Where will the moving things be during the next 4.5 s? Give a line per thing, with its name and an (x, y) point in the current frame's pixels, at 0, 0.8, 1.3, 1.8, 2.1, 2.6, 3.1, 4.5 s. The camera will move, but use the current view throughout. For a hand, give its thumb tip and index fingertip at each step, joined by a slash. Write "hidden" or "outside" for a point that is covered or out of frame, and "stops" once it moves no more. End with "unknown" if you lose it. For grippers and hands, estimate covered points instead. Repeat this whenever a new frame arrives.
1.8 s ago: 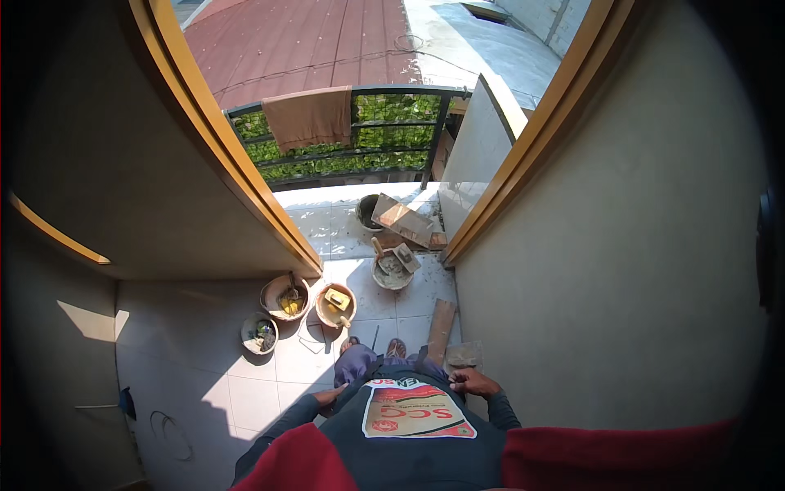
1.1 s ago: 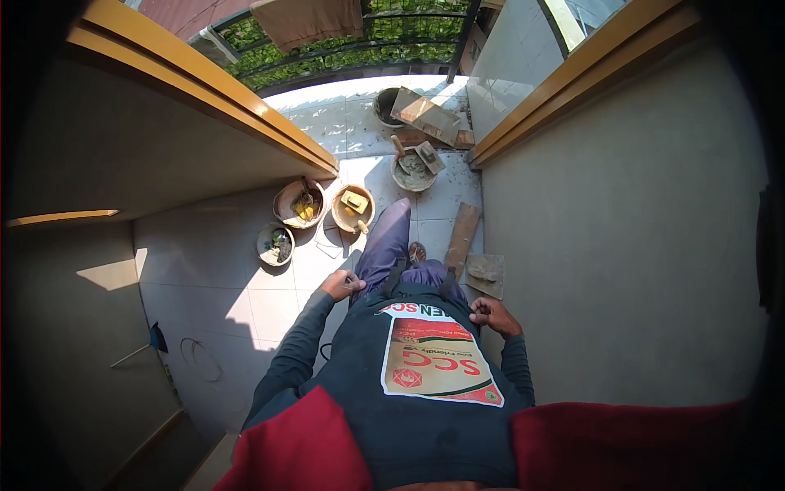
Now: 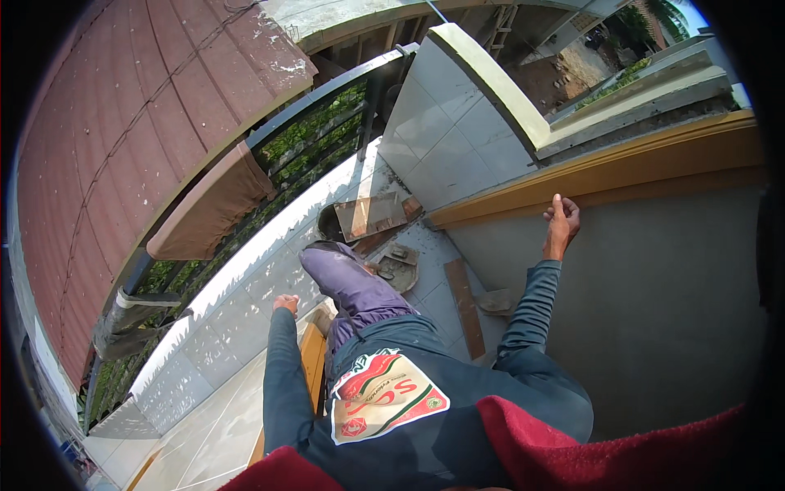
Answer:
wide grey plywood board: (370, 216) (370, 216) (370, 216) (370, 216) (370, 216) (368, 215) (373, 199) (313, 218)
square-bladed trowel with wooden handle: (387, 342) (387, 342) (387, 342) (387, 342) (390, 342) (378, 354) (390, 348) (333, 248)
left hand: (296, 295)/(295, 300) (241, 256)/(240, 259) (280, 228)/(279, 225) (313, 218)/(309, 219) (330, 216)/(328, 220) (338, 218)/(339, 219) (327, 212)/(330, 207) (293, 233)/(291, 229)
right hand: (558, 194)/(561, 199) (349, 234)/(356, 240) (343, 278)/(343, 285) (355, 294)/(354, 300) (386, 342)/(391, 342) (366, 361)/(371, 360) (370, 361)/(372, 365) (324, 259)/(318, 269)

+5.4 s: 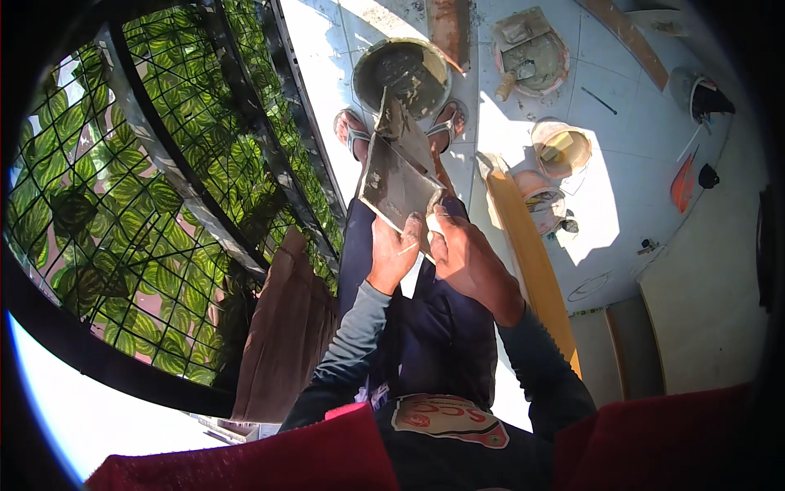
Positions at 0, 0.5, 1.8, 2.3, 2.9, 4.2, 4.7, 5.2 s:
wide grey plywood board: (399, 182) (388, 189) (369, 185) (379, 174) (398, 188) (383, 201) (374, 199) (369, 188)
square-bladed trowel with wooden handle: (408, 145) (403, 132) (395, 163) (388, 211) (410, 213) (400, 158) (421, 152) (427, 141)
left hand: (414, 215)/(416, 202) (398, 242)/(399, 229) (376, 239)/(371, 226) (379, 215)/(376, 202) (394, 233)/(397, 215) (370, 248)/(372, 218) (358, 260)/(356, 242) (362, 261)/(389, 215)
right hand: (438, 238)/(438, 215) (418, 151)/(421, 155) (413, 217)/(410, 212) (436, 282)/(433, 251) (448, 290)/(448, 254) (461, 206)/(453, 178) (461, 188)/(452, 167) (473, 190)/(467, 165)

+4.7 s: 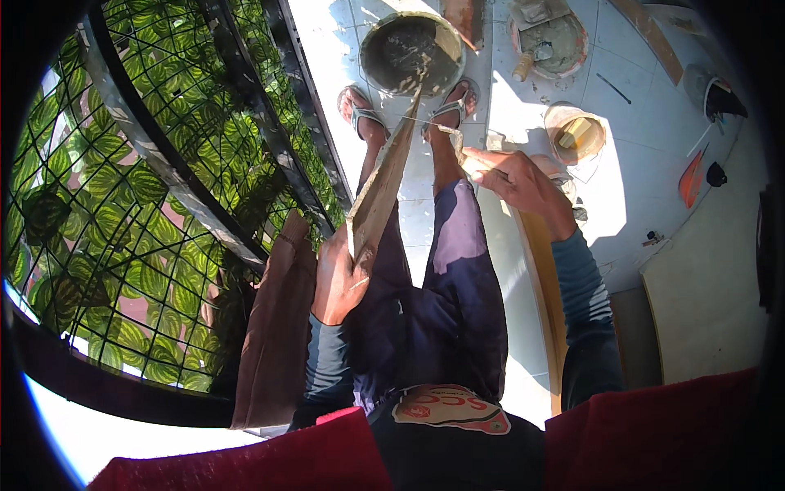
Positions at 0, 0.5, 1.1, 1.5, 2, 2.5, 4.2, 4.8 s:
wide grey plywood board: (384, 182) (379, 169) (374, 165) (376, 159) (379, 159) (366, 168) (409, 18) (627, 32)
square-bladed trowel with wooden handle: (442, 131) (453, 119) (449, 138) (446, 100) (443, 75) (420, 129) (432, 111) (429, 107)
left hand: (367, 248)/(365, 228) (371, 249)/(403, 200) (368, 244)/(396, 195) (365, 248)/(390, 200) (356, 243)/(370, 200) (359, 192)/(350, 176) (341, 108)/(322, 93) (619, 9)/outside
right hand: (480, 173)/(470, 149) (493, 175)/(486, 148) (512, 193)/(502, 168) (494, 144)/(487, 121) (468, 122)/(467, 106) (456, 190)/(456, 162) (436, 148)/(433, 149) (420, 161)/(410, 151)

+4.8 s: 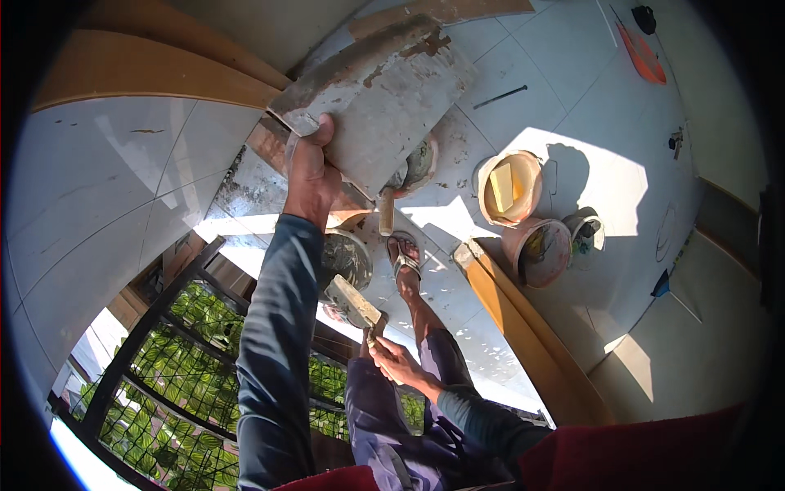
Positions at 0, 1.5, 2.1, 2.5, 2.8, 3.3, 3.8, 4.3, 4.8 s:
wide grey plywood board: (374, 98) (341, 119) stops
narrow reddish plywood board: (277, 150) (307, 178) (319, 181) (306, 202) (288, 243) (339, 373) (353, 365) (365, 352) (372, 348)
square-bladed trowel with wooden handle: (356, 304) (379, 275) (375, 280) (387, 276) (389, 279) (356, 342) (374, 421) (395, 441) (395, 420)
left hand: (327, 115)/(322, 107) (320, 193)/(324, 195) (321, 185)/(320, 180) (300, 209)/(296, 207) (285, 258)/(285, 254) (317, 381)/(324, 377) (336, 360)/(343, 357) (344, 353)/(349, 345) (353, 351)/(354, 340)
right hand: (371, 352)/(370, 342) (389, 333)/(391, 321) (384, 340)/(384, 324) (393, 339)/(390, 320) (398, 345)/(398, 324) (404, 389)/(401, 363) (435, 469)/(409, 443) outside/(428, 472) (454, 478)/(429, 451)

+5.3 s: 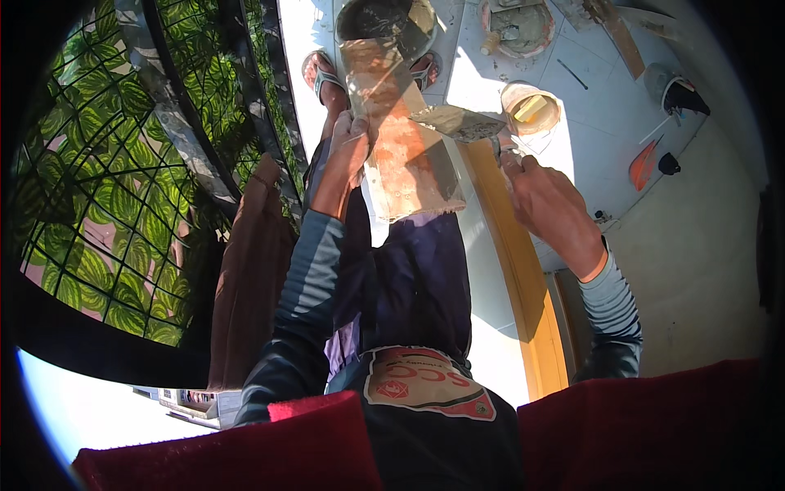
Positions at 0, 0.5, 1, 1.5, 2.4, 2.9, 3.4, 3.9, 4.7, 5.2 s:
narrow reddish plywood board: (400, 133) (395, 159) (387, 133) (383, 124) (397, 146) (397, 162) (378, 152) (348, 132) (347, 147) (351, 159)
square-bladed trowel with wooden handle: (466, 125) (404, 68) (445, 94) (495, 200) (440, 112) (409, 72) (423, 59) (412, 56) (403, 98) (407, 118)
left hand: (362, 117)/(369, 110) (364, 148)/(369, 151) (353, 124)/(360, 122) (356, 131)/(370, 124) (370, 153)/(387, 152) (370, 174)/(383, 174) (356, 156)/(371, 159) (337, 140)/(359, 140) (352, 125)/(366, 137) (355, 127)/(364, 138)
right hand: (520, 186)/(512, 158) (434, 87)/(431, 85) (487, 156)/(482, 128) (531, 280)/(534, 248) (478, 177)/(475, 149) (429, 97)/(432, 88) (450, 107)/(451, 93) (443, 103)/(438, 81) (456, 161)/(451, 134) (465, 181)/(461, 152)

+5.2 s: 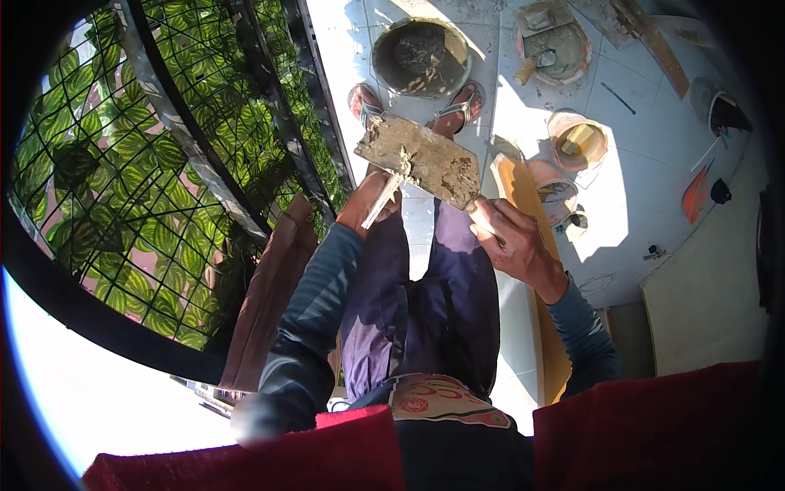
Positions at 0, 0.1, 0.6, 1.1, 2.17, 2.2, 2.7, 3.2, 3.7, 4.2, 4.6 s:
narrow reddish plywood board: (386, 196) (385, 191) (388, 205) (463, 97) outside (617, 7) (617, 7) (617, 7) hidden hidden hidden
square-bladed trowel with wooden handle: (426, 163) (431, 145) (448, 86) (457, 96) (436, 95) (438, 95) (443, 85) (430, 68) (455, 84) (498, 83) (486, 69)
black mortar bucket: (421, 58) (421, 58) (421, 58) (421, 58) (421, 58) (421, 58) (421, 58) (405, 49) (371, 19) (362, 9) (354, 0)
left hand: (389, 166)/(398, 177) (387, 176)/(394, 187) (379, 208)/(389, 216) (427, 88)/(419, 97) outside outside (364, 76)/(345, 72) (371, 62)/(370, 60) (333, 33)/(332, 28) (336, 29)/(341, 27) (408, 72)/(400, 75)
right hand: (484, 227)/(479, 197) (486, 217)/(482, 187) (448, 106)/(453, 98) (451, 143)/(457, 131) (432, 141)/(434, 131) (433, 141)/(436, 131) (445, 112)/(451, 96) (453, 98)/(452, 107) (477, 112)/(473, 118) (503, 112)/(503, 118) (498, 104)/(500, 102)

